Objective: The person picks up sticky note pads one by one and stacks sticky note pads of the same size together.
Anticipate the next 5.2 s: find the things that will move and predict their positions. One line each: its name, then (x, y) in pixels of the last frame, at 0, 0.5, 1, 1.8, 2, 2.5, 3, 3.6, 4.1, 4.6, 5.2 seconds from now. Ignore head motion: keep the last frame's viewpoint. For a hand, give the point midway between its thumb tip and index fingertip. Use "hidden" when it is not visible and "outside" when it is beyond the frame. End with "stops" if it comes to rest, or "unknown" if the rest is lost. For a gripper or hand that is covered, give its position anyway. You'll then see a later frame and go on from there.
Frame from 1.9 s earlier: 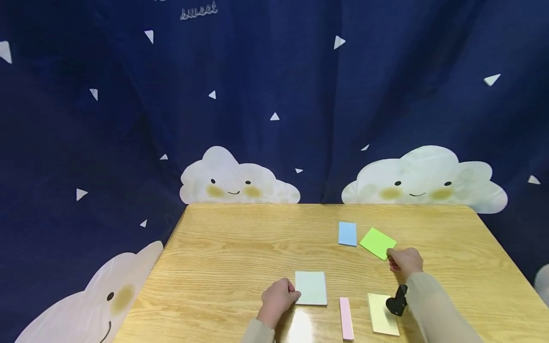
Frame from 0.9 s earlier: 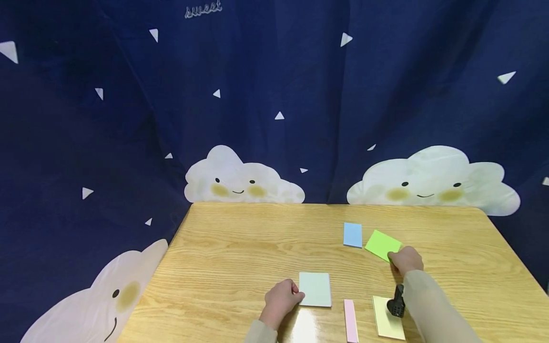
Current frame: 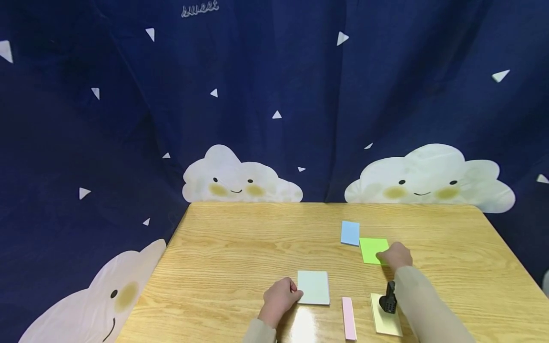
bright green square sticky note pad: (375, 251) (375, 255) (374, 256) (378, 259) (378, 259) (384, 261) (386, 261) (380, 254) (374, 249) (368, 246) (360, 247)
right hand: (385, 258) (385, 262) (387, 261) (393, 263) (394, 262) (399, 265) (400, 264) (396, 256) (389, 248) (384, 245) (377, 245)

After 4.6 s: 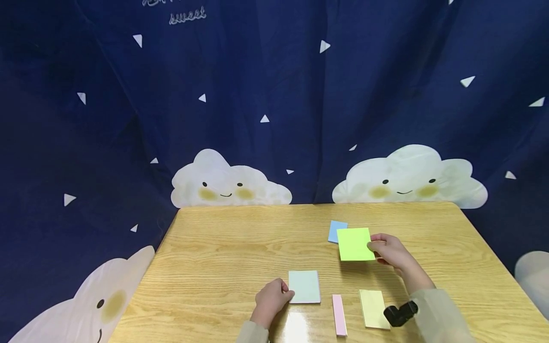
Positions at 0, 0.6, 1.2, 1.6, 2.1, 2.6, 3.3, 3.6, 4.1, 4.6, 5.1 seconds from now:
bright green square sticky note pad: (355, 244) (348, 244) (339, 247) (334, 250) (331, 255) (326, 261) (319, 269) (313, 274) (305, 281) stops
right hand: (370, 242) (363, 241) (355, 244) (350, 247) (347, 252) (341, 259) (335, 265) (328, 270) (319, 275) (318, 279) (322, 281)

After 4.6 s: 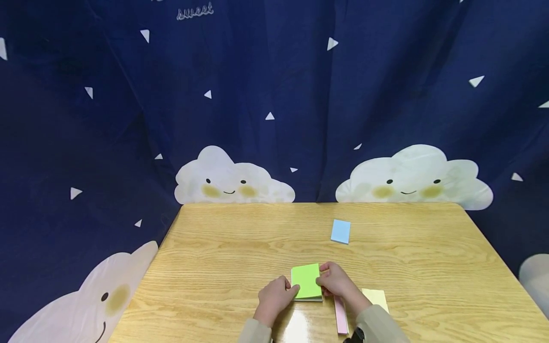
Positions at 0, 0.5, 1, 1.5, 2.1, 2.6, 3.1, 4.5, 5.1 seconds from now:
right hand: (320, 278) (324, 280) (335, 269) (353, 258) (359, 253) (365, 249) (365, 247) (361, 244) (352, 242)

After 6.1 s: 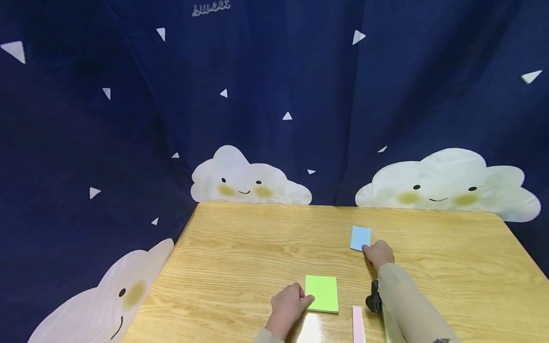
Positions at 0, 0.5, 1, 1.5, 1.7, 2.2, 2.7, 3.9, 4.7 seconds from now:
blue rectangular sticky note pad: (360, 238) (365, 248) (370, 254) (372, 258) (372, 258) (369, 258) (366, 261) (366, 266) (372, 263)
right hand: (370, 254) (376, 262) (383, 270) (386, 270) (385, 266) (378, 265) (375, 266) (376, 267) (382, 268)

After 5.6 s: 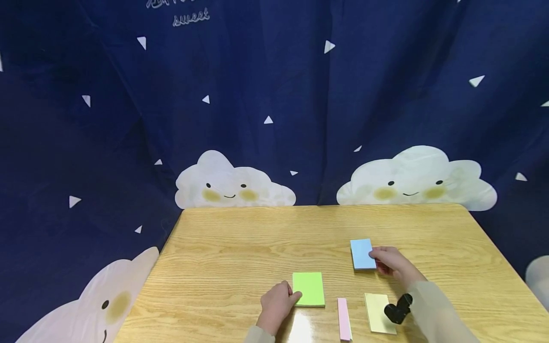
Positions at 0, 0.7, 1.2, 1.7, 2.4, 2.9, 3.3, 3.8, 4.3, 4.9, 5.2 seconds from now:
blue rectangular sticky note pad: (363, 254) (368, 258) (372, 262) (377, 267) (382, 271) (383, 273) (385, 278) (387, 285) (388, 293) (389, 300) (385, 305)
right hand: (370, 254) (377, 258) (380, 262) (386, 268) (392, 272) (393, 274) (395, 279) (395, 286) (398, 294) (399, 300) (395, 305)

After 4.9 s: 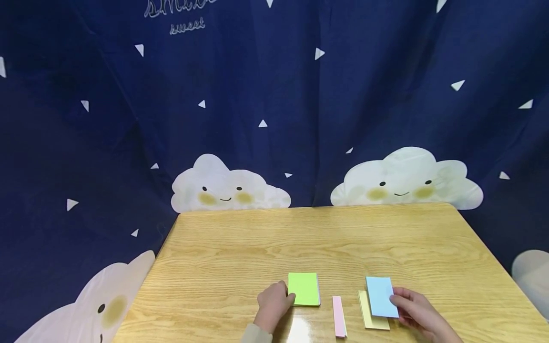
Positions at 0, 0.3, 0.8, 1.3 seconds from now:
blue rectangular sticky note pad: (382, 296) (379, 301) (375, 307) hidden

